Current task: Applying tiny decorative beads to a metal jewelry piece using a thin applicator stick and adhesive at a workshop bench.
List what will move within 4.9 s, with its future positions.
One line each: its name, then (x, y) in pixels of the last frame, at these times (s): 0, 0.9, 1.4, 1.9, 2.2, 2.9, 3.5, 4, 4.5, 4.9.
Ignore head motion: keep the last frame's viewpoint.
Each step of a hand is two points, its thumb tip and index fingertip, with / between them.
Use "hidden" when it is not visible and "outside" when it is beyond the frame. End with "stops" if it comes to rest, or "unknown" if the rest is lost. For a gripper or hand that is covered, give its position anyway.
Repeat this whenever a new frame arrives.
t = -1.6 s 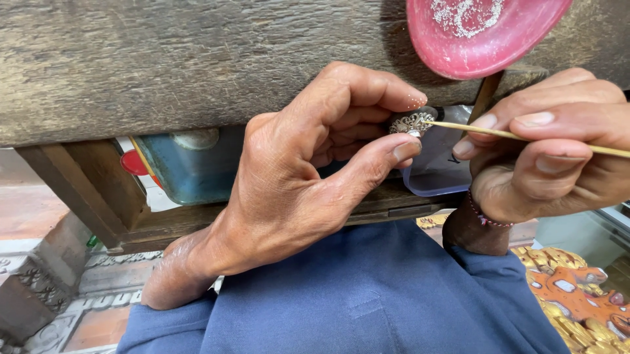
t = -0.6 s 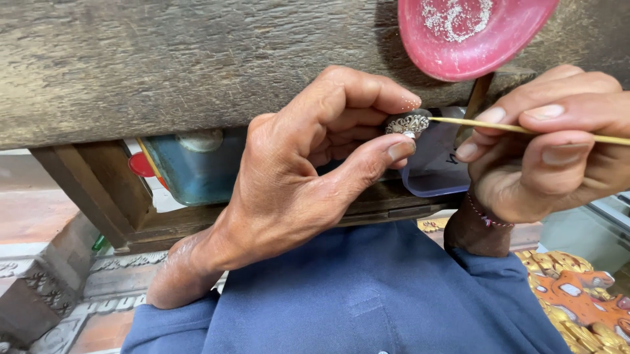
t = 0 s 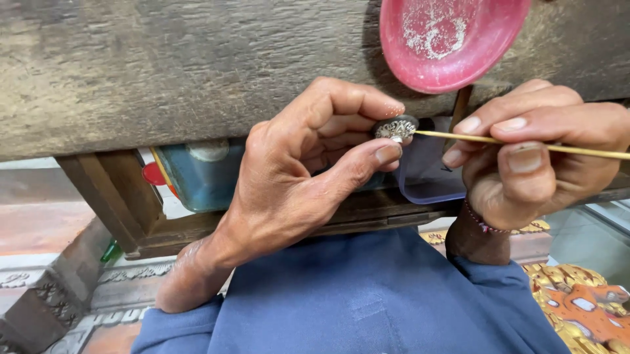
round dark metal jewelry piece with silver filigree: (397, 129) (397, 130) (397, 130) (398, 133) (401, 139) (402, 143) (401, 142) (400, 144) (400, 141) (396, 130)
thin wooden applicator stick: (524, 144) (513, 146) (514, 145) (522, 146) (528, 146) (525, 145) (526, 145) (527, 148) (547, 141) outside
left hand: (392, 150)/(392, 114) (394, 151)/(392, 115) (395, 151)/(392, 116) (397, 154)/(396, 116) (395, 157)/(405, 120) (395, 161)/(410, 122) (394, 162)/(409, 117) (392, 164)/(407, 118) (391, 159)/(406, 108) (386, 153)/(395, 106)
right hand: (523, 132)/(510, 130) (511, 138)/(501, 133) (511, 135)/(496, 131) (522, 135)/(507, 132) (523, 133)/(514, 129) (511, 131)/(495, 125) (514, 134)/(488, 127) (523, 134)/(478, 136) (561, 135)/(540, 119) outside

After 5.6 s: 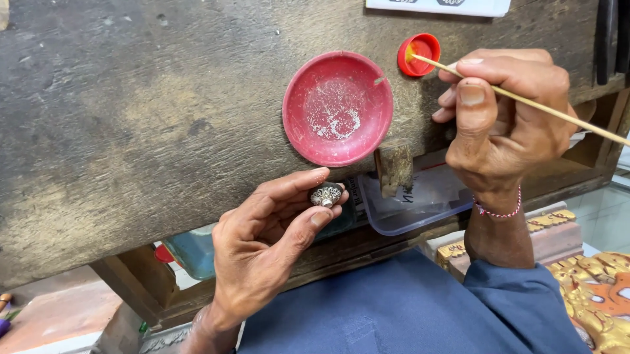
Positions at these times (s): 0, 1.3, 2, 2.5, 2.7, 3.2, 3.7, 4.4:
thin wooden applicator stick: (522, 99) (443, 211) (419, 226) (416, 225) (415, 224) (418, 224) (424, 224) (416, 226)
left hand: (324, 214)/(322, 177) (330, 213)/(319, 175) (324, 219)/(312, 185) stops
right hand: (480, 79)/(477, 66) (438, 203)/(430, 192) (398, 215)/(400, 205) (393, 212)/(397, 204) (391, 210)/(397, 203) (390, 208)/(395, 202) (396, 209)/(395, 203) (389, 211)/(390, 202)

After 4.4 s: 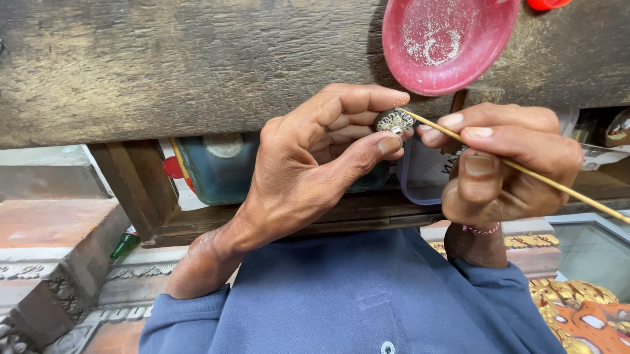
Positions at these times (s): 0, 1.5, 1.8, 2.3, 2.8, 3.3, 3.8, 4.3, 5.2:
thin wooden applicator stick: (516, 165) (512, 152) (510, 152) (508, 151) (508, 150) (508, 153) (505, 152) stops
right hand: (487, 142)/(486, 135) (507, 148)/(491, 132) (504, 148)/(491, 133) (501, 146)/(488, 131) (504, 147)/(494, 129) (496, 142)/(489, 129) stops

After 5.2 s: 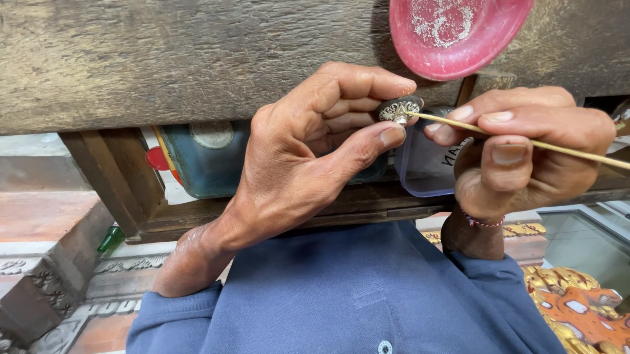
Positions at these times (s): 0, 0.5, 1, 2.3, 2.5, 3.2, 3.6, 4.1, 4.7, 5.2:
right hand: (516, 132)/(496, 117) (517, 131)/(495, 116) (516, 131)/(491, 118) (515, 130)/(490, 117) (512, 131)/(489, 117) (512, 131)/(490, 121) (523, 130)/(515, 116) (517, 131)/(512, 112) (508, 126)/(500, 110) (524, 131)/(514, 115)

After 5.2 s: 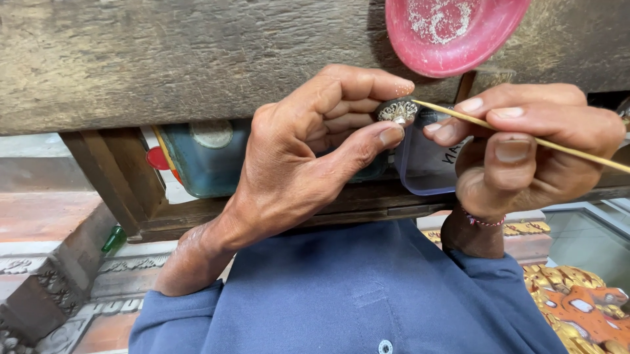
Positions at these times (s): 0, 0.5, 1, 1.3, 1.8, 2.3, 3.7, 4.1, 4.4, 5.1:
right hand: (520, 128)/(510, 112) (507, 128)/(486, 122) (507, 126)/(488, 118) (507, 126)/(493, 120) (505, 126)/(487, 120) (505, 128)/(489, 120) (505, 131)/(488, 123) (506, 128)/(489, 121) (506, 128)/(487, 122) (507, 130)/(487, 126)

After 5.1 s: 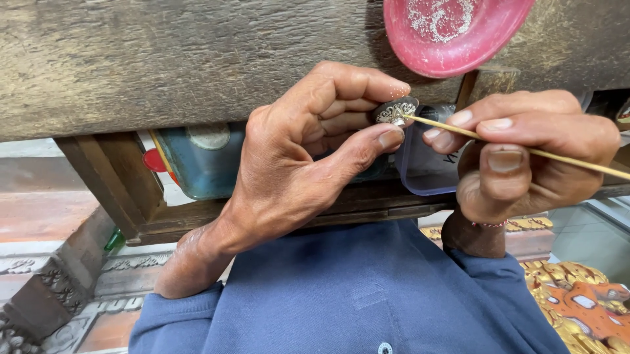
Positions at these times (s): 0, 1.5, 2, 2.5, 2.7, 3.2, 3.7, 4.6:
thin wooden applicator stick: (518, 147) (527, 156) (526, 155) (525, 155) (525, 156) (524, 156) (534, 156) (531, 153)
right hand: (510, 132)/(489, 127) (515, 143)/(507, 133) (514, 141)/(506, 134) (513, 143)/(506, 132) (515, 142)/(506, 133) (509, 142)/(504, 132) (516, 144)/(511, 130) (507, 141)/(498, 123)

